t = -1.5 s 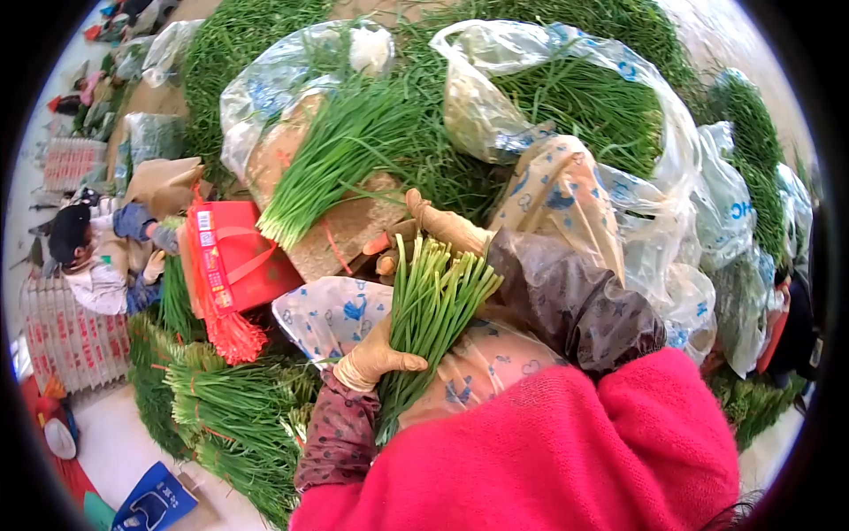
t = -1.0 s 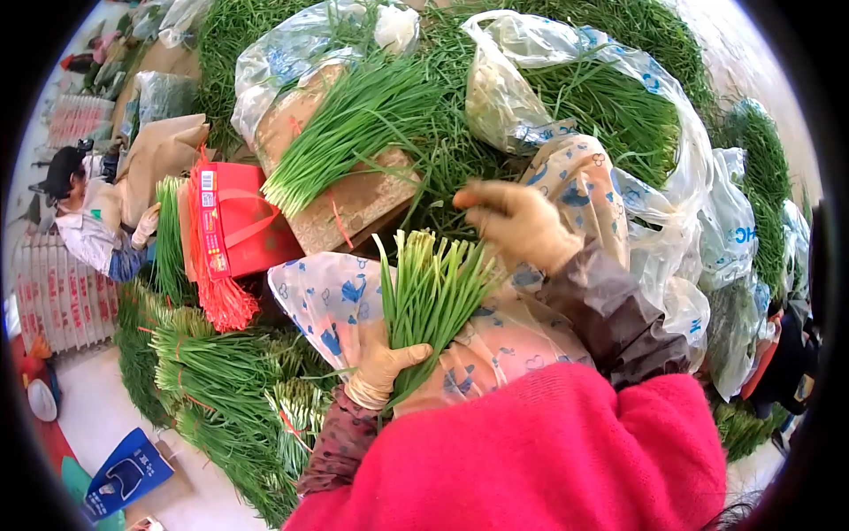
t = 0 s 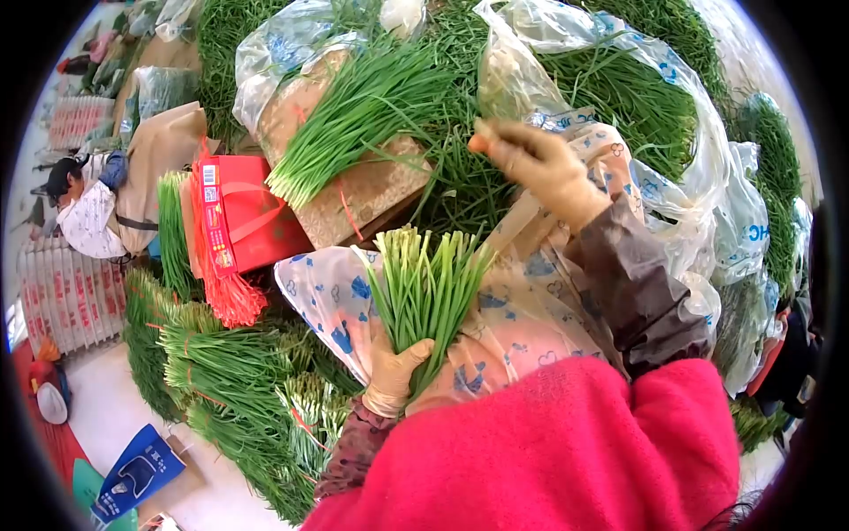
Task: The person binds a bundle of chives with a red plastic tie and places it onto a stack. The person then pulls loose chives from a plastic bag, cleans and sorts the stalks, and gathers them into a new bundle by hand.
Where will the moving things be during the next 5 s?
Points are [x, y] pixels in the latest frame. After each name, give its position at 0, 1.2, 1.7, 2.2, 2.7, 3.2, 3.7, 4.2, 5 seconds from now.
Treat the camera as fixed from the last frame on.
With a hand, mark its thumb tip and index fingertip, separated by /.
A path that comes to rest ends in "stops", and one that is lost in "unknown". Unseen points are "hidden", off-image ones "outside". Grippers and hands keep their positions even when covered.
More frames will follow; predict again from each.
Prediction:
bundle of trimmed chives: [422, 299] [427, 297] [428, 294] [438, 295] [444, 295] [417, 290] [439, 294] [269, 16] [258, 280]
left hand: [432, 340]/[417, 306] [410, 324]/[416, 305] [411, 323]/[415, 303] [447, 360]/[421, 298] [448, 355]/[435, 302] [429, 357]/[412, 298] [463, 344]/[434, 291] [407, 328]/[380, 286] [247, 271]/[240, 243]
right hand: [487, 147]/[483, 141] [494, 82]/[493, 79] [471, 257]/[435, 198] [507, 311]/[512, 295] outside/[424, 18] [475, 316]/[431, 209] [407, 291]/[400, 255] unknown

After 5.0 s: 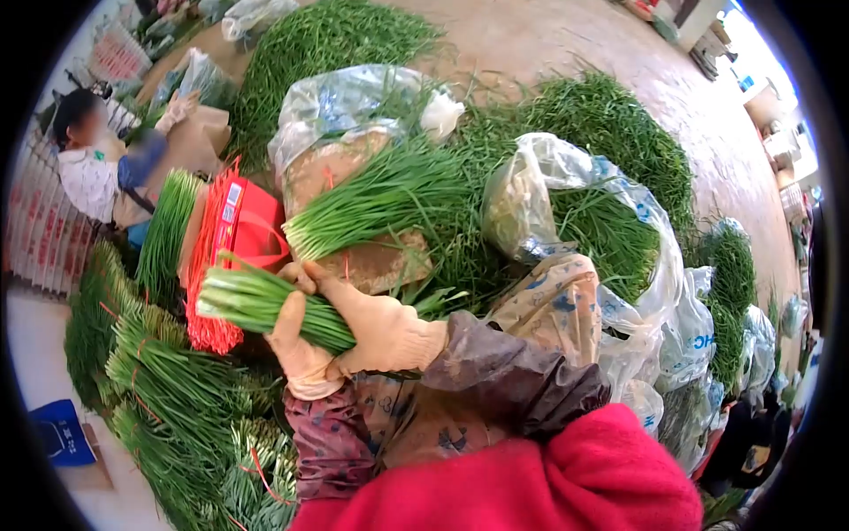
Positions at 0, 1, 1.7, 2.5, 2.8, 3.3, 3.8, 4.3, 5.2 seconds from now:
bundle of trimmed chives: [302, 311] [338, 198] [365, 192] [376, 195] [377, 196] [377, 200] [373, 202] [354, 212] [360, 217]
left hand: [294, 298]/[289, 272] [400, 291]/[380, 287] [338, 237]/[340, 197] [324, 240]/[325, 202] [325, 236]/[326, 202] [326, 235]/[328, 202] [328, 226]/[331, 199] [331, 226]/[332, 199] [338, 244]/[316, 200]
right hand: [335, 359]/[310, 254] [404, 204]/[368, 161] [358, 208]/[333, 193] [403, 201]/[397, 180] [438, 176]/[437, 166] [421, 174]/[425, 169] [473, 141]/[479, 121] [325, 176]/[333, 173] [321, 191]/[325, 188]

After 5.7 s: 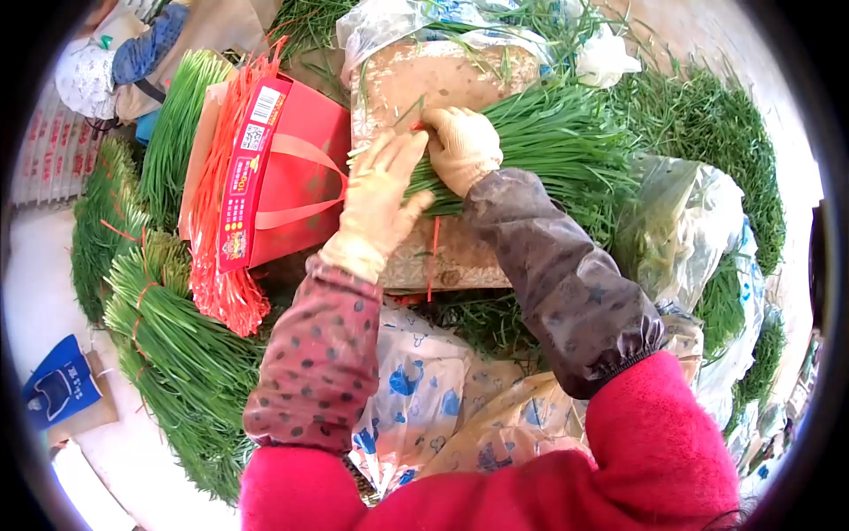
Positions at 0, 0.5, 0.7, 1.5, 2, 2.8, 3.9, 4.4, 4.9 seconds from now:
bundle of trimmed chives: [511, 149] [508, 157] [507, 155] [509, 146] [520, 142] [533, 141] [603, 115] [555, 140] [528, 145]
red plastic tie: [434, 246] [433, 237] [435, 231] [425, 134] [423, 140] hidden [458, 212] [451, 198] [432, 158]
left hand: [428, 195]/[423, 136] [431, 261]/[435, 251] [424, 268]/[421, 259] [423, 146]/[437, 151] [424, 151]/[439, 155] [433, 162]/[432, 147] [427, 202]/[432, 188] [428, 167]/[429, 155] [439, 166]/[433, 160]
right hand: [428, 132]/[426, 123] [427, 127]/[430, 123] [427, 125]/[431, 123] [432, 129]/[433, 121] [437, 134]/[431, 134] [431, 97]/[430, 102] [680, 51]/[644, 15] [682, 115]/[645, 38] [434, 176]/[438, 165]

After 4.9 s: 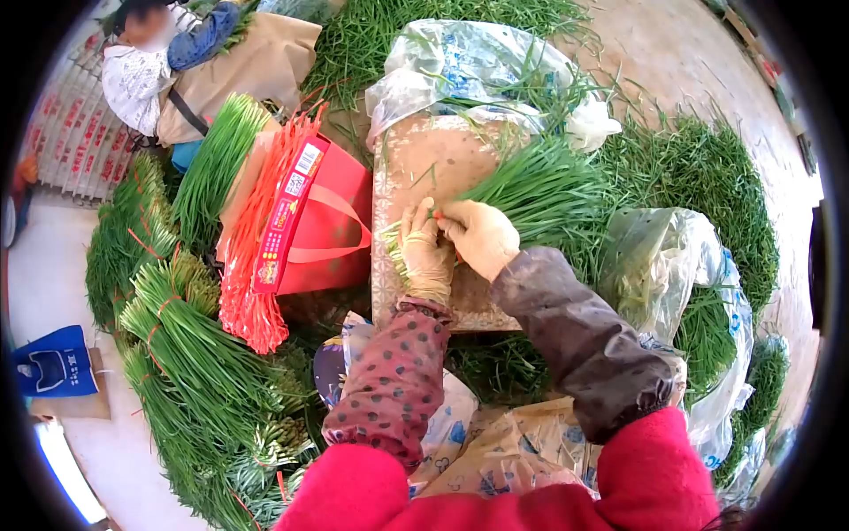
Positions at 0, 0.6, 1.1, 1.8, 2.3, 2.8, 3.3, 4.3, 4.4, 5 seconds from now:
bundle of trimmed chives: [517, 206] [502, 194] [508, 194] [523, 206] [535, 372] [298, 530] [296, 511] [158, 389] [171, 356] hidden
red plastic tie: [439, 216] [447, 229] [455, 247] [466, 271] hidden hidden hidden [132, 392] [147, 363] hidden
left hand: [445, 223]/[440, 218] [441, 230]/[423, 206] [440, 230]/[429, 189] [444, 269]/[438, 200] [485, 377]/[493, 338] [258, 505]/[216, 504] outside [173, 400]/[160, 392] [184, 384]/[169, 375] [222, 370]/[202, 361]
right hand: [440, 230]/[443, 221] [446, 270]/[443, 265] [440, 261]/[440, 248] [578, 248]/[593, 239] [556, 314]/[557, 307] [580, 298]/[577, 296] outside/[424, 447] [313, 470]/[296, 440] [335, 465]/[314, 437] [626, 452]/[638, 429]

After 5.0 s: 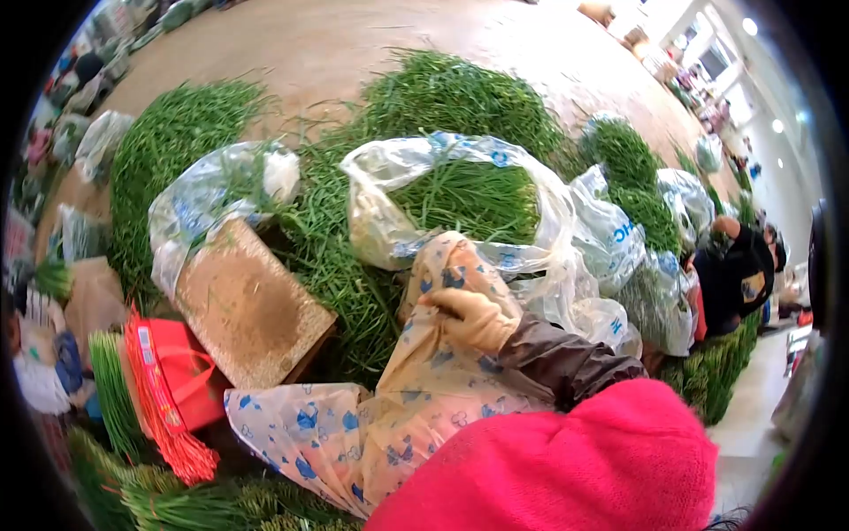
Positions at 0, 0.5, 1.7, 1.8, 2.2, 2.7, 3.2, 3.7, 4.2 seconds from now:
clear plastic bag of chives with blue print: [458, 206] [458, 206] [458, 210] [458, 210] [453, 196] [471, 186] [478, 205] [455, 202] [455, 202]
handful of loose untrimmed chives: hidden hidden [421, 241] [421, 241] [386, 236] [422, 196] [400, 200] [420, 195] [397, 208]
left hand: [198, 503]/[185, 507] [363, 248]/[374, 199] [375, 265]/[372, 265] [374, 265]/[371, 265] [368, 257]/[366, 259] [428, 220]/[416, 200] [404, 207]/[392, 190] [404, 199]/[399, 191] [378, 194]/[383, 191]
right hand: [434, 318]/[427, 297] [502, 277]/[497, 264] [373, 256]/[366, 238] [371, 253]/[363, 237] [392, 224]/[379, 202] [442, 195]/[435, 164] [421, 205]/[424, 169] [442, 181]/[446, 165] [423, 208]/[417, 179]

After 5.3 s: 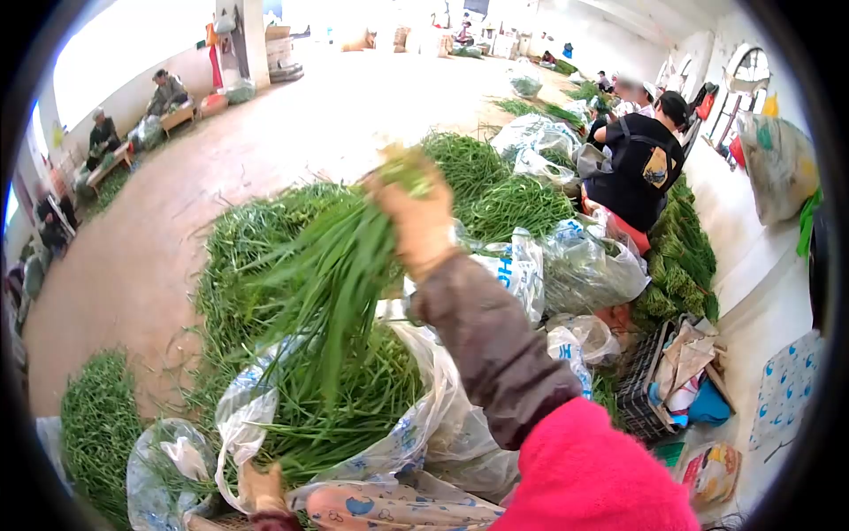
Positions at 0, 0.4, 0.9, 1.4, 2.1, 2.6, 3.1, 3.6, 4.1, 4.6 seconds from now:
handful of loose untrimmed chives: [352, 259] [211, 459] outside hidden outside outside outside outside outside outside
left hand: [279, 469]/[250, 459] outside/[302, 492] outside outside outside outside unknown
right hand: [375, 186]/[395, 158] [177, 436]/[172, 357] outside unknown

